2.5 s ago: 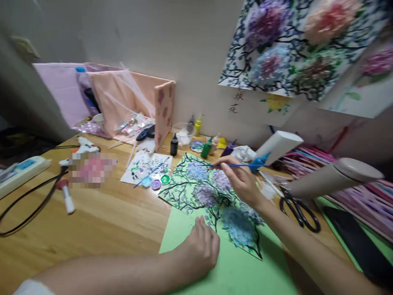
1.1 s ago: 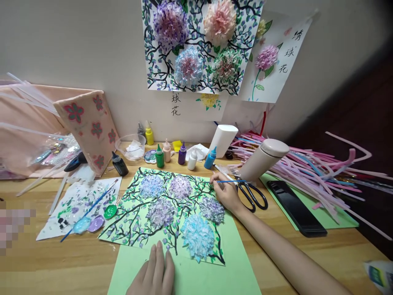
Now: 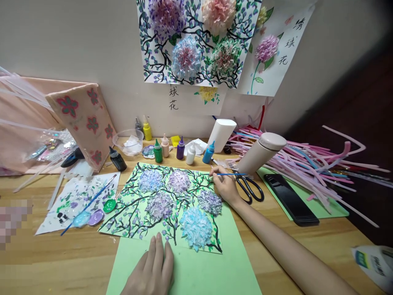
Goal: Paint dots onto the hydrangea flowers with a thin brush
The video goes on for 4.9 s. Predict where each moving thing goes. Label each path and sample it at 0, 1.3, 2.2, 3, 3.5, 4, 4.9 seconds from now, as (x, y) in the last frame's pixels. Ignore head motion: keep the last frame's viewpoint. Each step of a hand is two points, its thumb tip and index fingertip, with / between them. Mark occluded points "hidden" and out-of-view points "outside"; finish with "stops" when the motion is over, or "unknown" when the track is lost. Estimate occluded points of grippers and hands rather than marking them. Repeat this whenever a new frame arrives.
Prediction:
thin blue paintbrush: (227, 175) (225, 177) (223, 177) (107, 207) (107, 197) (226, 170) (225, 169)
left hand: (165, 262)/(169, 245) (167, 262)/(170, 245) (167, 262)/(170, 245) (167, 270)/(167, 250) (165, 269)/(165, 248) (164, 262)/(168, 246) (165, 262)/(168, 244)
right hand: (213, 174)/(211, 177) (212, 175)/(209, 179) (211, 175)/(209, 179) (94, 217)/(87, 223) (98, 203)/(94, 211) (215, 169)/(212, 170) (214, 170)/(211, 175)

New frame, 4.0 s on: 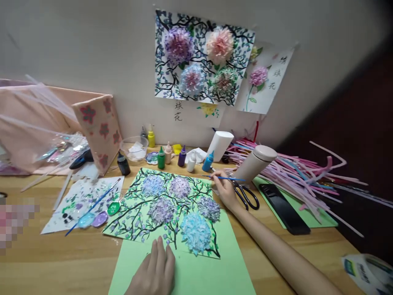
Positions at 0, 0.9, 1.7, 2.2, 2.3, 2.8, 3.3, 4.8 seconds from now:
thin blue paintbrush: (225, 178) (224, 177) (224, 179) (224, 178) (224, 178) (225, 179) (225, 180) (208, 175)
right hand: (215, 176)/(212, 178) (214, 178)/(211, 182) (214, 179)/(210, 185) (214, 178)/(210, 184) (214, 178)/(211, 183) (214, 179)/(211, 184) (215, 180)/(212, 184) (197, 176)/(192, 178)

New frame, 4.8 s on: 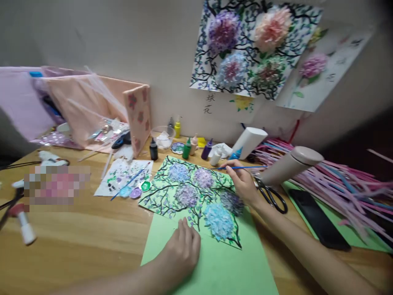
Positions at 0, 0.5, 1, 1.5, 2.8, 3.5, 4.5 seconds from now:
thin blue paintbrush: (239, 168) (260, 183) (259, 185) (259, 185) (259, 185) (261, 185) (163, 178)
right hand: (227, 168)/(221, 169) (248, 180)/(245, 183) (247, 182)/(244, 185) (247, 181)/(244, 185) (248, 182)/(243, 186) (249, 182)/(245, 186) (154, 182)/(149, 190)

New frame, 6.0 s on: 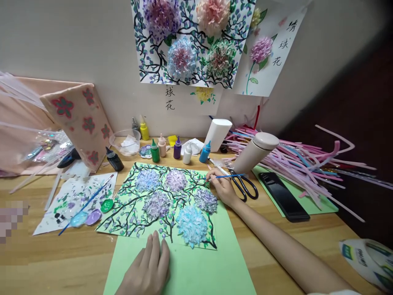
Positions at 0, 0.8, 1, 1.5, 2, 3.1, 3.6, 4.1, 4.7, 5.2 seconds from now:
thin blue paintbrush: (222, 176) (218, 178) (219, 178) (221, 178) (219, 178) (218, 178) (221, 178) (220, 180) (117, 210) (98, 210)
right hand: (211, 175)/(207, 182) (208, 177)/(203, 183) (208, 177)/(204, 183) (208, 177)/(205, 184) (209, 177)/(204, 183) (208, 178)/(203, 184) (209, 178)/(205, 184) (209, 179)/(205, 185) (103, 219)/(99, 224) (86, 221)/(85, 226)

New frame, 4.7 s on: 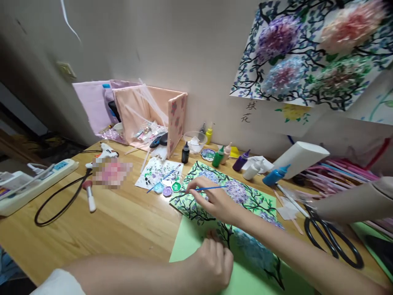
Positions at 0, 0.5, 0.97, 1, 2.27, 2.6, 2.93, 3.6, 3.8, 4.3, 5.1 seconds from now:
thin blue paintbrush: (203, 189) (182, 184) (306, 202) (316, 207) (308, 206) (308, 207) (306, 207) (305, 208) (306, 209) (307, 209) (291, 194)
right hand: (193, 191)/(188, 194) (175, 187)/(173, 191) (287, 192)/(274, 194) (293, 194)/(279, 196) (290, 197)/(283, 201) (292, 198)/(284, 202) (291, 199)/(283, 202) (290, 199)/(283, 202) (290, 199)/(282, 202) (290, 199)/(282, 202) (268, 184)/(255, 187)

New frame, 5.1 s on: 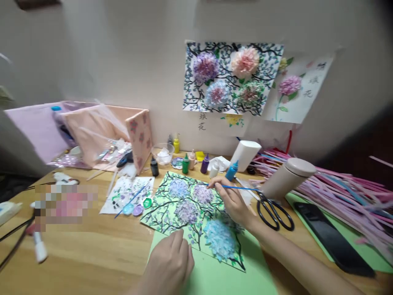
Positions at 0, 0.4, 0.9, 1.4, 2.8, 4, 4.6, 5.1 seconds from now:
thin blue paintbrush: (232, 188) (147, 197) (157, 192) (266, 193) (254, 191) (264, 197) (144, 196) (147, 192)
left hand: (184, 242)/(185, 248) (119, 204)/(116, 221) (123, 207)/(115, 226) (205, 250)/(197, 267) (213, 249)/(207, 260) (215, 249)/(204, 257) (218, 258)/(207, 263) (218, 254)/(206, 259)
right hand: (216, 184)/(209, 188) (139, 203)/(136, 209) (147, 197)/(142, 202) (252, 187)/(245, 186) (241, 188)/(237, 190) (248, 191)/(238, 192) (138, 201)/(137, 206) (140, 196)/(138, 203)

